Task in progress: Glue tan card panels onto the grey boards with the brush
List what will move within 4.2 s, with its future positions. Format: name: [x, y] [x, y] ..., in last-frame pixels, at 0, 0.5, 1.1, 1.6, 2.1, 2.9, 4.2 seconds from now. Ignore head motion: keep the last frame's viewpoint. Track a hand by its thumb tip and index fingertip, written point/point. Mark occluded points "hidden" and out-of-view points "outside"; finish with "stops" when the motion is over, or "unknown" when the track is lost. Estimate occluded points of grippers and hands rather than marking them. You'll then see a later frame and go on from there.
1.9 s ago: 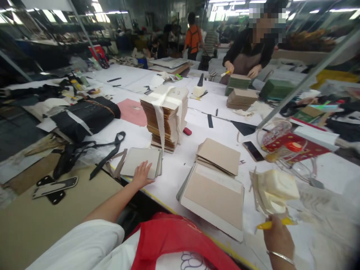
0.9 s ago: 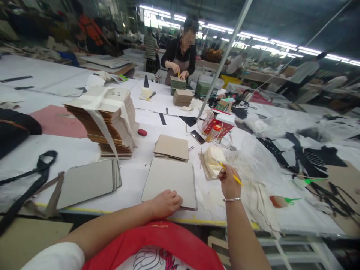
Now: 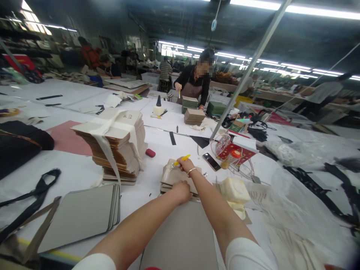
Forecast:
yellow-handled glue brush: [181, 160] [215, 173] [242, 195] [245, 216] [250, 248] [225, 252] [218, 241]
tan card panel: [175, 174] [175, 174] [185, 178] [188, 191] [191, 210] [180, 235] [180, 231]
left hand: [193, 194]/[189, 188] [186, 190]/[189, 184] [192, 194]/[191, 186] unknown
right hand: [177, 159]/[178, 162] [211, 170]/[210, 172] [237, 190]/[232, 186] unknown

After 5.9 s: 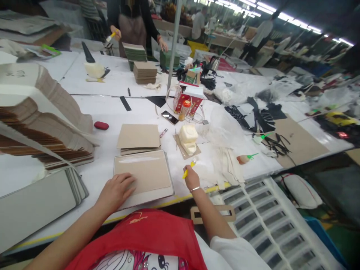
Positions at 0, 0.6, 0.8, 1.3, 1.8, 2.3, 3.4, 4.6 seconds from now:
yellow-handled glue brush: hidden [185, 171] [182, 173] [165, 169] [159, 153] [159, 152] [154, 161] [145, 156]
grey board: [34, 210] [34, 210] [34, 210] [34, 210] [34, 210] [34, 210] [27, 209] [138, 180]
white fabric strip: hidden hidden hidden [147, 172] [132, 161] [135, 158] [131, 158] hidden
left hand: [133, 188]/[135, 180] [132, 188]/[135, 180] [131, 189]/[134, 179] [141, 170]/[143, 167] [113, 163]/[112, 170] [118, 158]/[114, 165] [45, 226]/[41, 209] [153, 203]/[157, 192]

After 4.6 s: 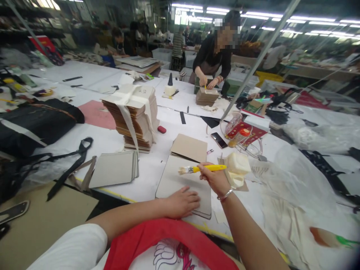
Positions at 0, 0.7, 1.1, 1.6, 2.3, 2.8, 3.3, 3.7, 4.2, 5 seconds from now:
yellow-handled glue brush: [202, 168] [213, 164] [222, 204] [195, 135] [215, 138] [220, 156] [223, 154] [230, 172] [216, 190] [214, 189]
tan card panel: [190, 148] [190, 148] [190, 148] [190, 148] [190, 148] [190, 147] [191, 129] [196, 154] [186, 180] [186, 179]
left hand: [194, 215]/[199, 207] [193, 215]/[200, 208] [193, 216]/[199, 208] [196, 154]/[195, 153] [191, 160]/[194, 152] [192, 158]/[192, 154] [188, 137]/[187, 131] [173, 151]/[173, 152] [164, 178]/[160, 182] [166, 177]/[160, 182]
right hand: [201, 166]/[199, 166] [208, 161]/[207, 164] [218, 197]/[217, 204] [194, 133]/[194, 135] [209, 134]/[209, 135] [216, 153]/[215, 155] [217, 151]/[218, 151] [221, 168]/[224, 167] [211, 187]/[211, 186] [210, 187]/[210, 186]

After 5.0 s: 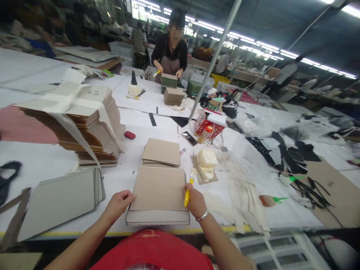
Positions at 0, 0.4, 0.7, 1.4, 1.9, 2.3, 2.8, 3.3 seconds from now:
yellow-handled glue brush: [188, 192] [186, 192] [185, 190] [157, 182] [163, 181] [206, 168] [255, 158] [218, 176]
grey board: [59, 202] [59, 202] [59, 202] [59, 202] [94, 200] [126, 197] [158, 195] [161, 196]
left hand: [136, 195]/[130, 202] [136, 195]/[129, 202] [133, 195]/[128, 201] [131, 196]/[135, 191] unknown
right hand: [185, 191]/[185, 190] [185, 192]/[184, 190] [182, 191]/[182, 189] [154, 188]/[155, 180] [154, 194]/[154, 179] [202, 162]/[199, 154] [256, 154]/[245, 153] [216, 176]/[214, 176]

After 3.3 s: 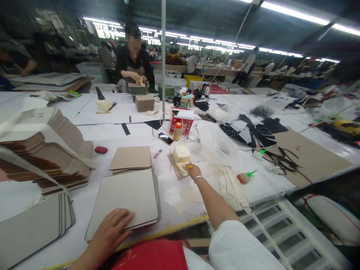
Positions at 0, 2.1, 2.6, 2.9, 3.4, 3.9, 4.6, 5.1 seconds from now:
yellow-handled glue brush: [188, 167] [153, 142] [157, 144] [150, 149] [149, 161] [154, 188] stops
tan card panel: [131, 157] [131, 157] [131, 156] [117, 139] [114, 158] [122, 195] stops
left hand: [129, 230]/[133, 215] [132, 166]/[134, 160] [131, 166]/[132, 161] [109, 142]/[111, 141] [75, 168]/[82, 166] [88, 206]/[91, 209] [91, 204]/[91, 209] [95, 204]/[94, 209]
right hand: [186, 167]/[186, 167] [148, 141]/[150, 143] [152, 142]/[154, 143] [147, 145]/[149, 144] [139, 162]/[145, 159] [146, 189]/[151, 187] [145, 188]/[150, 185] [148, 187]/[151, 185]

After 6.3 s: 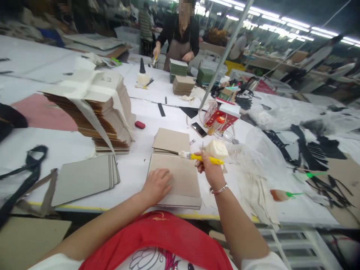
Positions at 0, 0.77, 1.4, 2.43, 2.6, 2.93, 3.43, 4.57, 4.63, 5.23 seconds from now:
yellow-handled glue brush: [201, 157] [237, 175] [215, 201] [211, 169] [207, 167] [200, 163] [197, 164] [218, 166] [221, 167] [245, 177]
grey board: [82, 179] [82, 179] [82, 179] [82, 179] [82, 179] [82, 179] [82, 179] [79, 180] [76, 183] [168, 178]
white fabric strip: hidden hidden hidden [191, 170] [178, 163] [174, 158] [175, 158] [171, 160] [171, 160] hidden
left hand: [168, 184]/[170, 176] [170, 187]/[171, 180] [171, 188]/[171, 181] [185, 178]/[184, 179] [164, 167]/[162, 169] [154, 158]/[154, 161] [153, 157]/[154, 160] [89, 184]/[95, 177] [91, 179]/[95, 172] [191, 208]/[194, 204]
right hand: [204, 152]/[196, 154] [231, 171]/[226, 169] [211, 210]/[208, 207] [203, 167]/[206, 166] [199, 162]/[202, 163] [193, 161]/[195, 161] [193, 161]/[194, 160] [211, 162]/[213, 159] [218, 163]/[218, 158] [243, 170]/[234, 168]

